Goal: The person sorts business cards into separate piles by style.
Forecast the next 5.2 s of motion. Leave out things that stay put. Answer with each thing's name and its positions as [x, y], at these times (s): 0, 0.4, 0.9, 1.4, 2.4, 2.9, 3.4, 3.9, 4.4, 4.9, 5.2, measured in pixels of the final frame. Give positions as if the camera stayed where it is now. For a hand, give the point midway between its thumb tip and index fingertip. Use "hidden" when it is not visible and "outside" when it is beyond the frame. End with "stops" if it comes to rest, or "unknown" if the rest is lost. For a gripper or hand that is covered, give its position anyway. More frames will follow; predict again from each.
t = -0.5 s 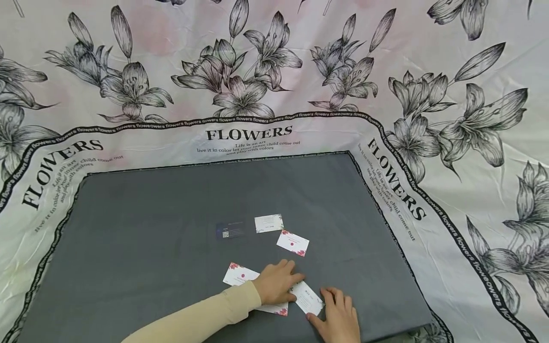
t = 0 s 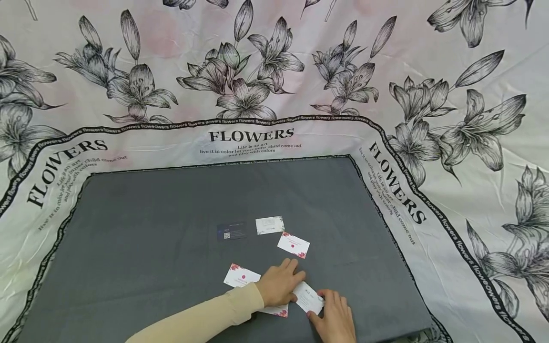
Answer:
white business card with green leaf pattern: [307, 297] [306, 274] [291, 242] [275, 218] [270, 224] stops
left hand: [304, 287] [297, 269] [283, 240] [266, 213] [261, 222] [258, 227] [257, 227] [263, 220] [289, 234] [291, 239] [290, 239]
right hand: [316, 301] [320, 274] [307, 239] [294, 215] [287, 223] [285, 225] [286, 225] [289, 222] [303, 225] [303, 244] [304, 247]

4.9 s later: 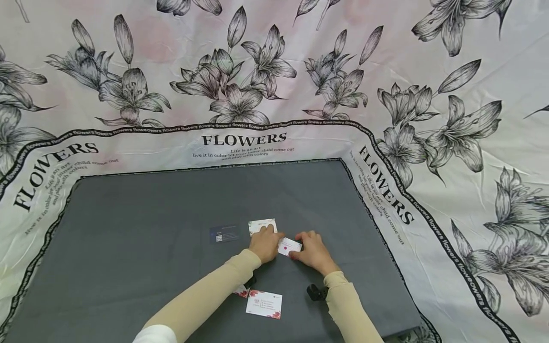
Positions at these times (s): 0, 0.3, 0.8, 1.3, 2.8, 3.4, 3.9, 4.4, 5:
white business card with red flowers and red logo: [290, 248] [291, 247] [291, 247] [297, 245] [299, 223] stops
left hand: [285, 240] [284, 240] [283, 239] [290, 239] [291, 218] [295, 214] [281, 242] [268, 296] [265, 298]
right hand: [297, 245] [298, 248] [306, 240] [312, 245] [314, 222] [314, 222] [304, 235] [278, 299] [277, 299]

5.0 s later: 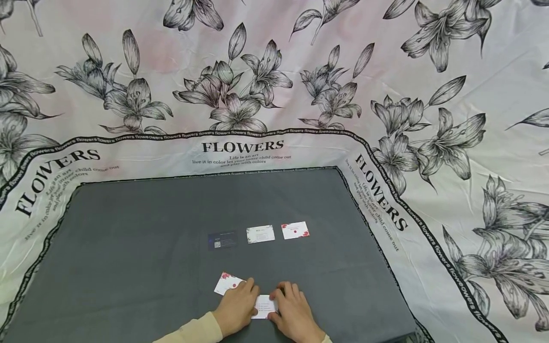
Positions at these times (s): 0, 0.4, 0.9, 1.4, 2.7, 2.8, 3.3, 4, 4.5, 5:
white business card with red flowers and text lines: [262, 307] [264, 304] [270, 287] [282, 257] [296, 228] stops
left hand: [261, 303] [262, 299] [266, 284] [274, 259] [286, 234] [286, 234] [286, 233] [285, 233] [285, 231] [290, 228]
right hand: [273, 304] [277, 301] [288, 281] [300, 255] [312, 227] stops

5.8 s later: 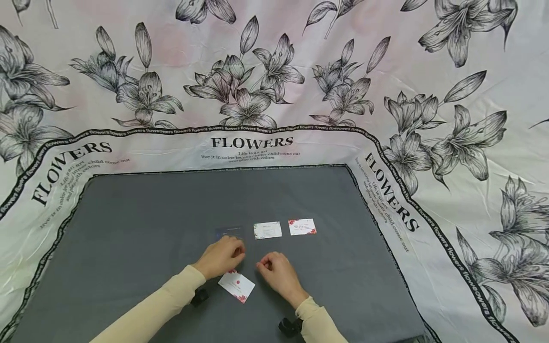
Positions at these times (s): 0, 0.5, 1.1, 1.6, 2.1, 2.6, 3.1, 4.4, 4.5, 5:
white business card with red flowers and red logo: [237, 285] [237, 284] [238, 283] [244, 277] [256, 260] [277, 247] [299, 220] [303, 226] stops
left hand: [250, 253] [237, 268] [235, 271] [237, 270] [248, 258] [268, 248] [289, 223] [294, 228] stops
right hand: [265, 264] [247, 281] [248, 282] [258, 277] [270, 265] [294, 248] [316, 220] [320, 226] stops

